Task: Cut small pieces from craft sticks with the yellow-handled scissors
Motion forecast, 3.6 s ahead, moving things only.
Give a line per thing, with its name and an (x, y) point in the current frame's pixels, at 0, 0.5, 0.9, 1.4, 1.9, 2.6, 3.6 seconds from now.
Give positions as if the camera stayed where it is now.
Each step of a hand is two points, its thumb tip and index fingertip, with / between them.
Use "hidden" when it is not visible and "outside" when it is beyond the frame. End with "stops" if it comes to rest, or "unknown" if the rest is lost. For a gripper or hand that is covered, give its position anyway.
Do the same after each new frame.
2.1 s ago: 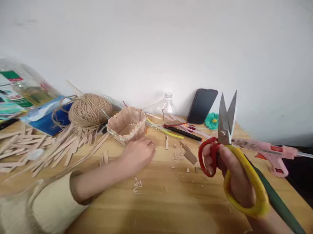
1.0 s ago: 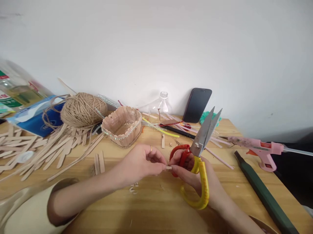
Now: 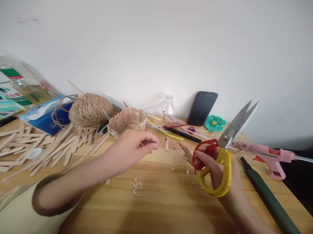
yellow and red handled scissors: (223, 146) (225, 149) (215, 150) (217, 156) (216, 153) (192, 168) (186, 171)
short wooden craft stick piece: (167, 144) (169, 144) (171, 144) (174, 170) (173, 170) (164, 138) (163, 149)
left hand: (158, 145)/(160, 150) (163, 142)/(162, 143) (167, 148)/(167, 151) (174, 169)/(174, 174) (177, 173)/(174, 170) (164, 145)/(161, 143) (167, 152)/(165, 151)
right hand: (195, 149)/(200, 154) (195, 149)/(202, 155) (187, 153)/(192, 155) (183, 164)/(188, 165) (183, 161)/(187, 162) (180, 181)/(177, 172) (178, 187)/(179, 183)

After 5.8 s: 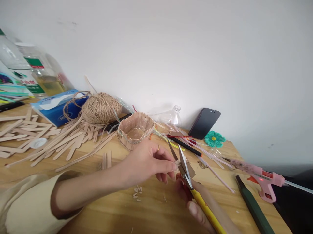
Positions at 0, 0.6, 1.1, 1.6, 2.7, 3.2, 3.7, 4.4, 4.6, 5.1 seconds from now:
yellow and red handled scissors: (190, 185) (188, 184) (187, 184) (189, 183) (192, 185) (192, 185) (191, 184) (195, 179) (194, 178) (189, 181)
short wooden craft stick piece: (176, 163) (174, 162) (173, 162) (174, 159) (180, 161) (178, 161) (177, 159) (173, 150) (172, 150) (174, 155)
left hand: (178, 167)/(176, 173) (176, 165)/(175, 170) (176, 164)/(174, 170) (176, 163)/(174, 168) (181, 163)/(177, 164) (180, 163)/(176, 164) (178, 157)/(169, 155) (173, 146)/(169, 145) (172, 145)/(168, 146) (176, 161)/(171, 156)

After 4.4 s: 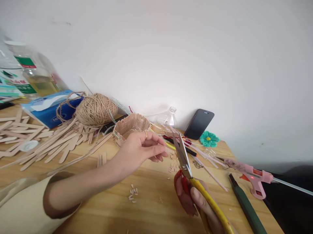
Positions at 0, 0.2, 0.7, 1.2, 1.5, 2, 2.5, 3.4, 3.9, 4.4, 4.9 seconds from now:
yellow and red handled scissors: (189, 178) (188, 178) (183, 181) (182, 182) (181, 183) (185, 177) (185, 176) (188, 179) (183, 182) stops
short wooden craft stick piece: (167, 151) (167, 150) (169, 156) (169, 164) (169, 166) (167, 153) (162, 150) (168, 149) (168, 157) (170, 156) (171, 157)
left hand: (168, 147)/(164, 145) (167, 146)/(163, 147) (171, 161)/(166, 156) (176, 168)/(166, 165) (179, 168)/(166, 168) (170, 158)/(165, 156) (169, 155)/(161, 150) (171, 149)/(165, 151) (171, 157)/(166, 158) (170, 158)/(168, 158) (170, 158)/(169, 160)
right hand: (190, 185)/(182, 198) (190, 188)/(176, 195) (180, 194)/(174, 198) unknown

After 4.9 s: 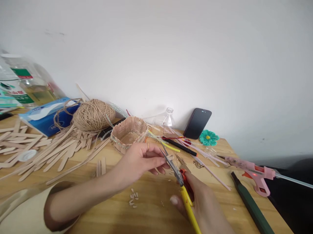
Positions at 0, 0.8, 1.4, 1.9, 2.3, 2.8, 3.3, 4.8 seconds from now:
left hand: (168, 160)/(167, 162) (170, 163)/(167, 167) (169, 163)/(167, 167) (169, 166)/(167, 168) (168, 165)/(168, 168) (168, 165)/(165, 170) stops

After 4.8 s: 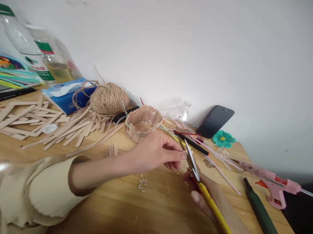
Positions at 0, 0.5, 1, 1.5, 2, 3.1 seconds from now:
short wooden craft stick piece: (185, 153) (183, 153) (186, 156) (187, 158) (187, 161) (187, 162)
left hand: (185, 157)/(182, 165) (187, 156)/(184, 162) (187, 158)/(185, 166) (190, 161)/(186, 170) (188, 165)/(184, 177) (191, 165)/(185, 174)
right hand: (185, 187)/(182, 185) (183, 186)/(184, 175) (188, 195)/(176, 176) (193, 201)/(175, 171) (181, 190)/(179, 182) (188, 207)/(170, 181)

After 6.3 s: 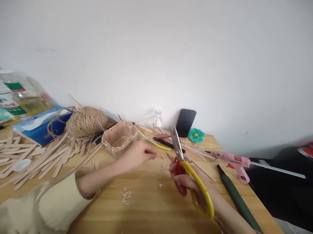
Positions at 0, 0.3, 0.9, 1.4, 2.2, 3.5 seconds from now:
yellow and red handled scissors: (181, 161) (176, 152) (169, 151) (164, 162) (171, 151) (172, 153)
short wooden craft stick piece: hidden (155, 159) (146, 163) (147, 165) (152, 166) (151, 161)
right hand: (174, 176)/(173, 176) (159, 165)/(160, 159) (146, 163)/(152, 160) (147, 165)/(154, 164) (150, 163)/(154, 161) (151, 159)/(157, 158)

